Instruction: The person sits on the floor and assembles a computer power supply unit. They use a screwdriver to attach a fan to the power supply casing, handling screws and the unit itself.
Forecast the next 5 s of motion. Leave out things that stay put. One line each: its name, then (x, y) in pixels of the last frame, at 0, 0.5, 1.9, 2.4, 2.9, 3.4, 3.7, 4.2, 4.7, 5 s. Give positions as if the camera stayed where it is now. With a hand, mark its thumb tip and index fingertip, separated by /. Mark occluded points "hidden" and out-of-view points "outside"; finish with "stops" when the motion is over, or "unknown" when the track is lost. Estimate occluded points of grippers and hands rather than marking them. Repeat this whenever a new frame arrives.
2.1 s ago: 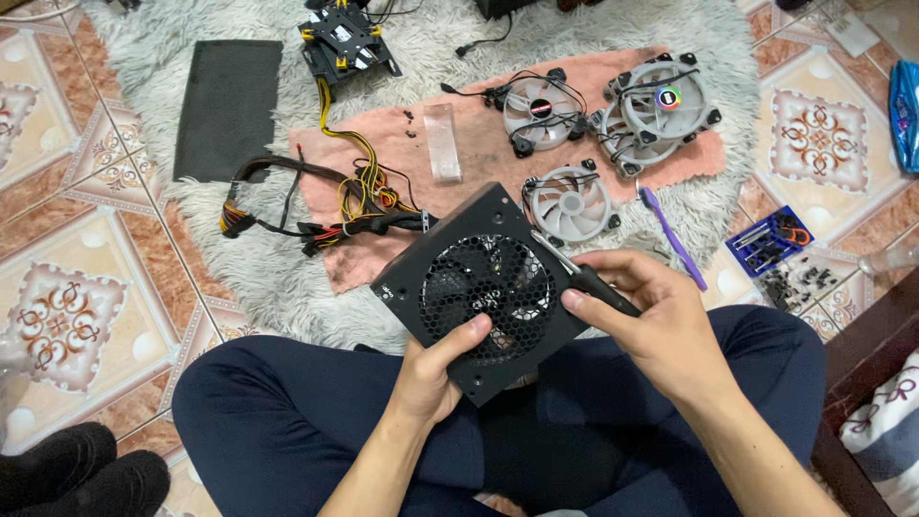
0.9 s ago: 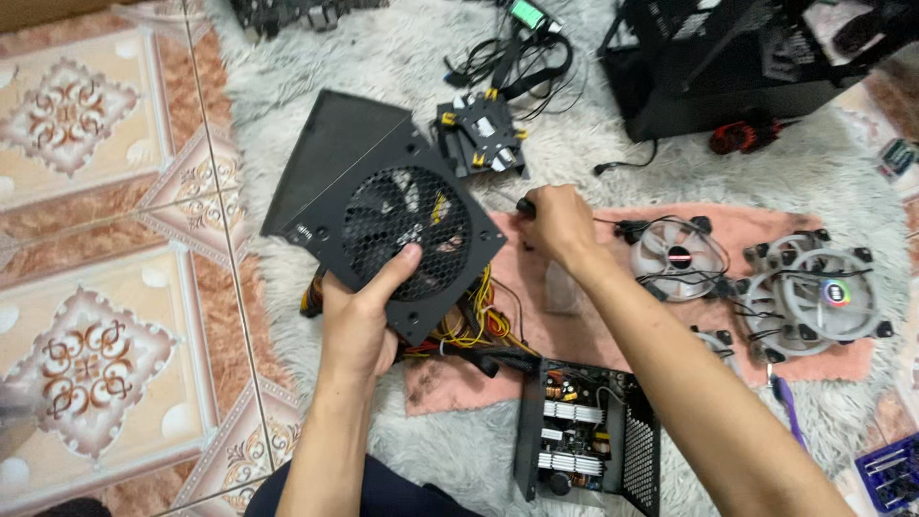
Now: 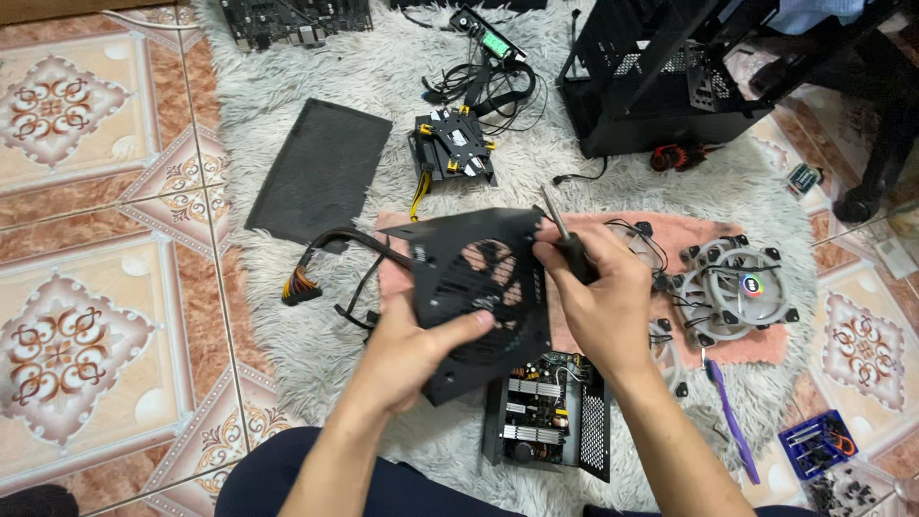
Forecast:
black power supply cover with fan: (477, 299) (603, 366) (601, 403) (603, 409) (607, 409) (614, 417) (615, 423) (622, 430) stops
black-handled screwdriver: (570, 244) (704, 376) (793, 452) (774, 442) (778, 444) (768, 432) (747, 420) (771, 422) (785, 446) (778, 441)
small screw: hidden hidden (708, 371) (701, 377) (702, 377) (691, 367) (686, 373) (682, 366) (692, 375) (687, 372)
left hand: (500, 319)/(481, 283) (598, 431)/(586, 408) (613, 438)/(603, 398) (618, 441)/(610, 400) (618, 442)/(605, 401) (617, 443)/(609, 406) (621, 447)/(611, 405) stops
right hand: (536, 244)/(539, 234) (664, 366)/(673, 359) (769, 456)/(781, 433) (754, 447)/(764, 423) (760, 447)/(769, 423) (753, 435)/(763, 414) (758, 453)/(744, 432) (786, 448)/(773, 428) (765, 447)/(772, 421) (760, 439)/(769, 418)

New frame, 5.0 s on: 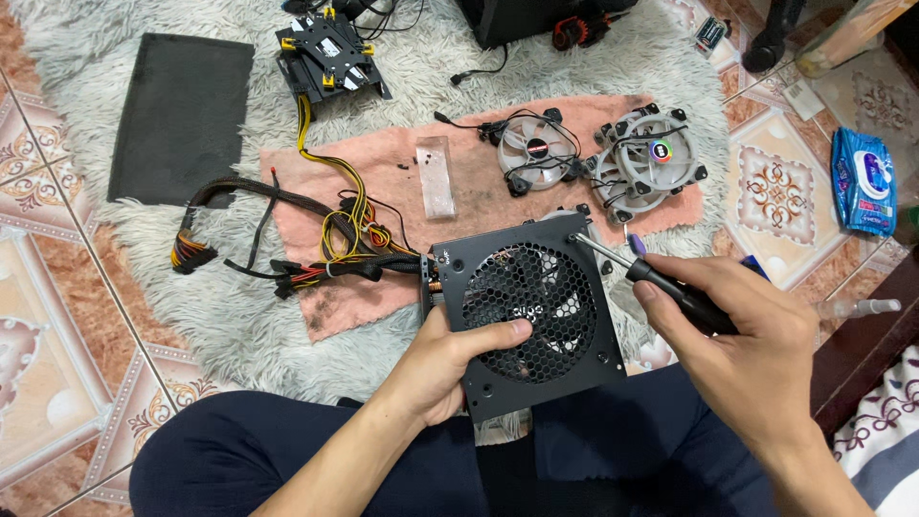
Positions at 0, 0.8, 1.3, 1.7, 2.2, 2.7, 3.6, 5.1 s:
black power supply cover with fan: (528, 314) (528, 315) (521, 312) (512, 295) (508, 292) (508, 297) (496, 265) (477, 274)
black-handled screwdriver: (658, 283) (633, 273) (637, 277) (646, 278) (638, 275) (632, 277) (632, 296) (661, 349)
left hand: (526, 330)/(518, 297) (526, 330)/(520, 296) (533, 335)/(528, 311) (530, 333)/(526, 292) (528, 329)/(527, 295) (528, 332)/(527, 296) (515, 326)/(506, 316) (484, 297)/(472, 257)
right hand: (643, 285)/(649, 263) (648, 296)/(626, 281) (652, 295)/(640, 276) (658, 300)/(650, 272) (651, 301)/(642, 269) (643, 303)/(636, 273) (628, 277)/(591, 295) (646, 368)/(646, 333)

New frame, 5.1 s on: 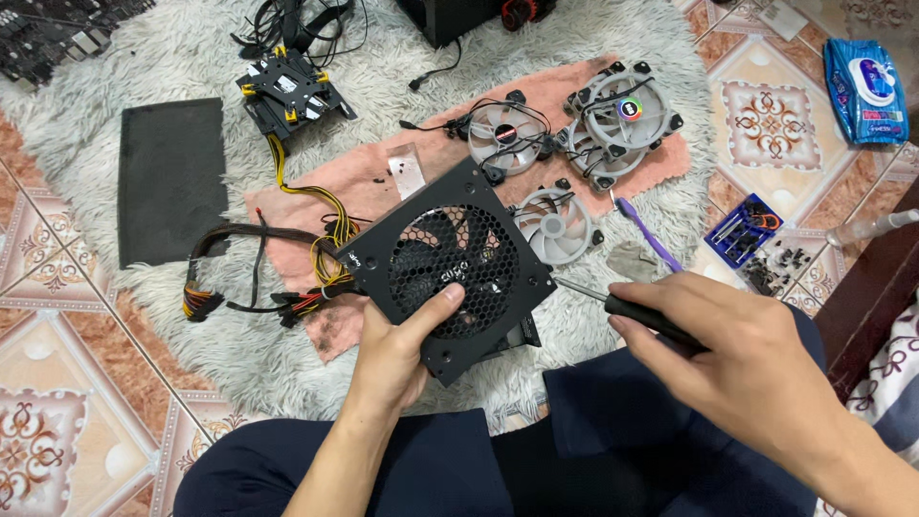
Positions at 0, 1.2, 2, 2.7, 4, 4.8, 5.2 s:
black power supply cover with fan: (448, 270) (445, 249) (433, 247) (416, 267) (203, 221) (156, 217) (180, 221)
black-handled screwdriver: (629, 309) (586, 301) (569, 301) (616, 279) (499, 188) (419, 150) (389, 175)
left hand: (456, 290)/(443, 254) (488, 307)/(467, 264) (480, 304)/(457, 263) (409, 288)/(400, 253) (155, 218)/(191, 219) (125, 232)/(148, 216) (127, 225)/(184, 212)
right hand: (618, 330)/(613, 296) (591, 294)/(577, 314) (562, 310)/(554, 289) (611, 293)/(595, 275) (468, 209)/(471, 200) (420, 169)/(414, 151) (394, 195)/(387, 185)

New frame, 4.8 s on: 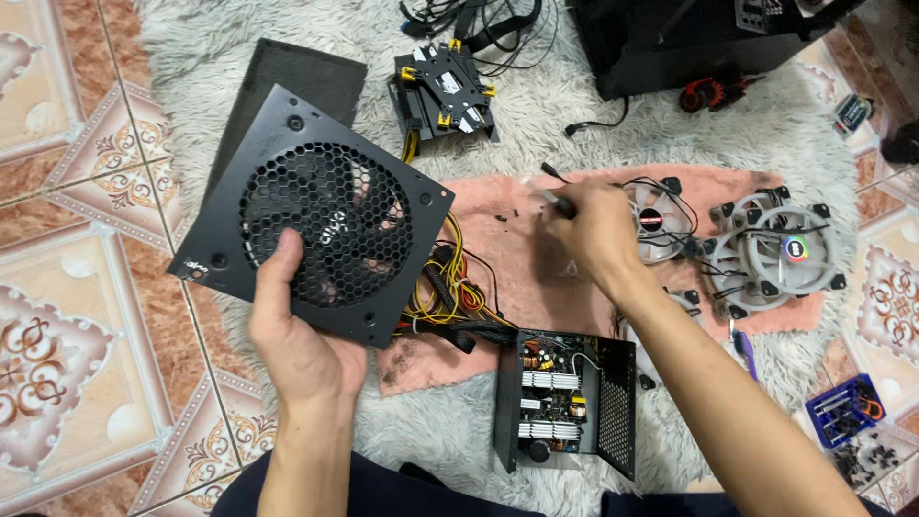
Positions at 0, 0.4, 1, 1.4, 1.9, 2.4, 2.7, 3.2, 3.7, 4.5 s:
black power supply cover with fan: (319, 220) (340, 230) (397, 238) (358, 222) (363, 215) (382, 209) (411, 216) (434, 223) (436, 224) (450, 240)
black-handled screwdriver: (557, 203) (517, 218) (532, 226) (533, 210) (529, 206) (451, 342) (466, 351) (522, 329) (598, 386) (547, 354)
left hand: (285, 231)/(307, 212) (293, 226)/(338, 213) (294, 241)/(331, 220) (332, 220)/(330, 210) (350, 220)/(344, 214) (373, 237)/(360, 218) (413, 256)/(387, 231) (497, 307)/(471, 286) (471, 305)/(457, 261) (483, 314)/(438, 253)
right hand: (551, 223)/(549, 201) (514, 241)/(509, 225) (516, 232)/(512, 222) (522, 225)/(520, 211) (521, 222)/(523, 210) (474, 327)/(443, 312) (483, 342)/(461, 324) (482, 337)/(482, 324) (613, 415)/(575, 353) (651, 375)/(600, 388)

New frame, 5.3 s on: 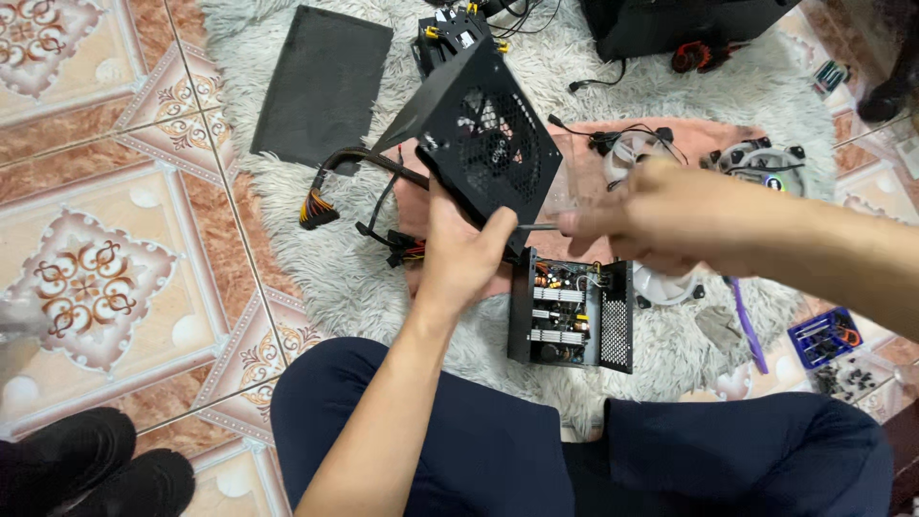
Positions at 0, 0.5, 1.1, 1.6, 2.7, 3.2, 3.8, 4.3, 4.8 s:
black power supply cover with fan: (481, 144) (482, 143) (512, 173) (403, 111) (564, 261) (562, 265) (576, 270) (582, 268) (588, 266)
black-handled screwdriver: (572, 227) (584, 234) (558, 245) (599, 135) (588, 208) (588, 202) (644, 159) (677, 207) (651, 237)
small screw: hidden hidden hidden hidden (539, 175) (552, 190) (565, 206) (568, 204) (572, 201)
left hand: (510, 209)/(476, 157) (503, 213)/(471, 157) (505, 221)/(462, 139) (397, 177)/(345, 114) (550, 213)/(533, 169) (557, 224)/(545, 176) (570, 230)/(563, 188) (572, 218)/(568, 187) (568, 213)/(565, 170)
right hand: (559, 226)/(569, 265) (558, 228)/(567, 255) (546, 256)/(549, 257) (581, 152)/(581, 135) (566, 200)/(551, 172) (575, 205)/(567, 187) (569, 216)/(613, 196) (660, 238)/(653, 154) (645, 255)/(643, 224)

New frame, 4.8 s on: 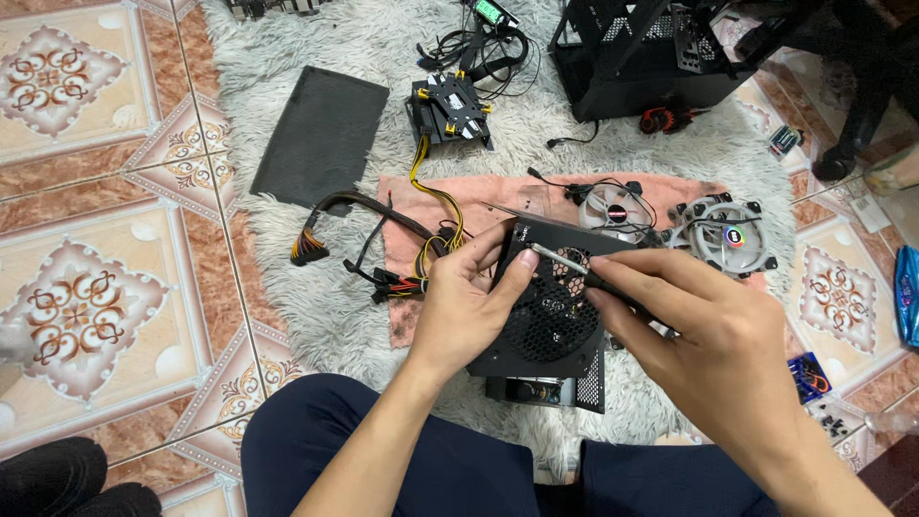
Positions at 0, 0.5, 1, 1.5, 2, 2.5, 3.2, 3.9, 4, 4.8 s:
black power supply cover with fan: (553, 304) (550, 306) (537, 270) (528, 251) (522, 252) (525, 248) (524, 243) (527, 242) (535, 245) (434, 231)
black-handled screwdriver: (600, 279) (589, 272) (596, 281) (608, 286) (601, 295) (601, 296) (613, 305) (601, 309) (607, 312) (644, 397)
left hand: (533, 257)/(533, 219) (529, 259)/(534, 227) (524, 254)/(507, 217) (533, 267)/(518, 227) (530, 267)/(505, 222) (533, 269)/(517, 225) (537, 277)/(514, 226) (539, 285)/(515, 238) (536, 277)/(510, 231) (371, 219)/(382, 217)
right hand: (596, 294)/(593, 267) (598, 293)/(583, 270) (584, 294)/(584, 259) (637, 309)/(587, 286) (627, 313)/(581, 298) (611, 298)/(601, 294) (613, 295)/(575, 313) (600, 314)/(585, 330) (611, 318)/(583, 311) (637, 408)/(639, 385)

